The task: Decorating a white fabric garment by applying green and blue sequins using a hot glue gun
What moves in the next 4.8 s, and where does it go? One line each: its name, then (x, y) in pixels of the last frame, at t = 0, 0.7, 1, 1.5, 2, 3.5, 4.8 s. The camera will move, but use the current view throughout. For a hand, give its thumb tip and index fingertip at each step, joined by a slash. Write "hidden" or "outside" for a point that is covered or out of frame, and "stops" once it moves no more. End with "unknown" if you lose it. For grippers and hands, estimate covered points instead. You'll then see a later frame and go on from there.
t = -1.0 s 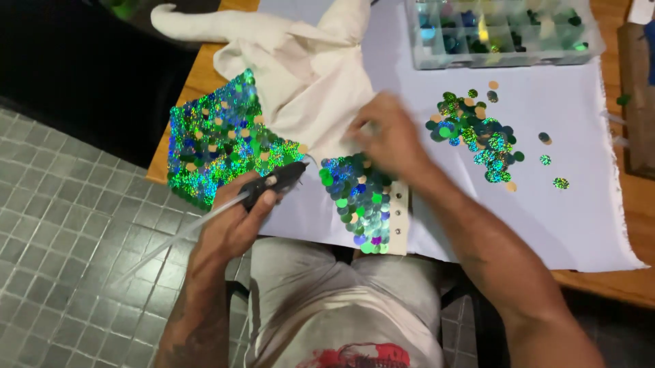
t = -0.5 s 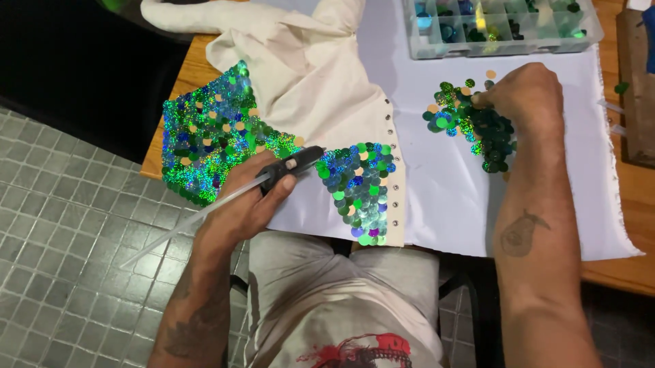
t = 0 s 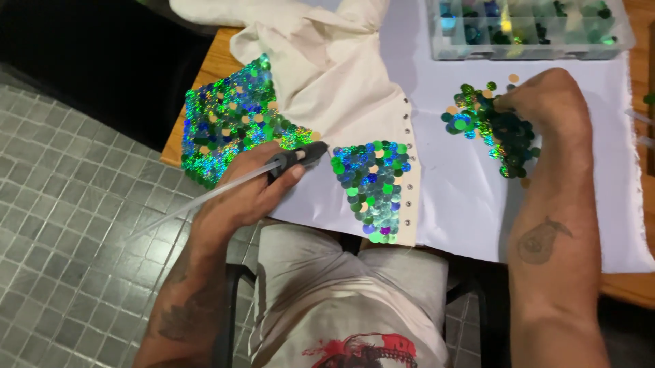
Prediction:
black hot glue gun with glue stick: (295, 160) (297, 162) (296, 164) (301, 161) (297, 164) (301, 162) (281, 174)
small round sequin: hidden (495, 98) (437, 118) (337, 153) (331, 145) (334, 151) (330, 154)
left hand: (301, 168)/(286, 171) (301, 172)/(293, 169) (301, 174)/(288, 174) (309, 166)/(287, 175) (305, 171)/(285, 178) (314, 167)/(286, 177) (283, 180)/(272, 192)
right hand: (493, 108)/(512, 105) (500, 93)/(499, 96) (466, 90)/(455, 91) (344, 151)/(345, 146) (337, 141)/(339, 138) (334, 149)/(336, 143) (335, 158)/(341, 148)

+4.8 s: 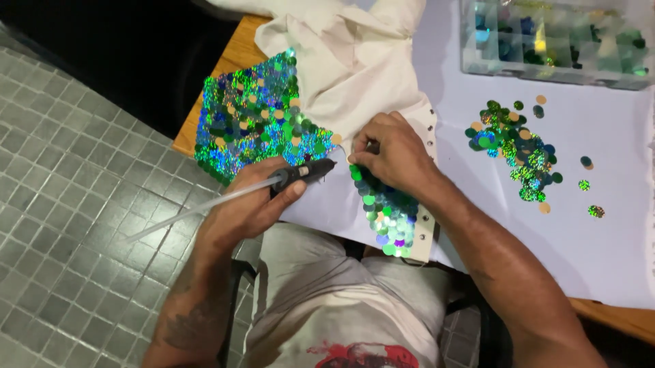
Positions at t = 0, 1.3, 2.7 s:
black hot glue gun with glue stick: (300, 175) (312, 171) (328, 154)
left hand: (303, 182)/(288, 193) (309, 183)/(321, 186) (327, 159)/(339, 172)
right hand: (352, 162)/(360, 152) (421, 275)/(414, 266) (359, 195)/(389, 155)

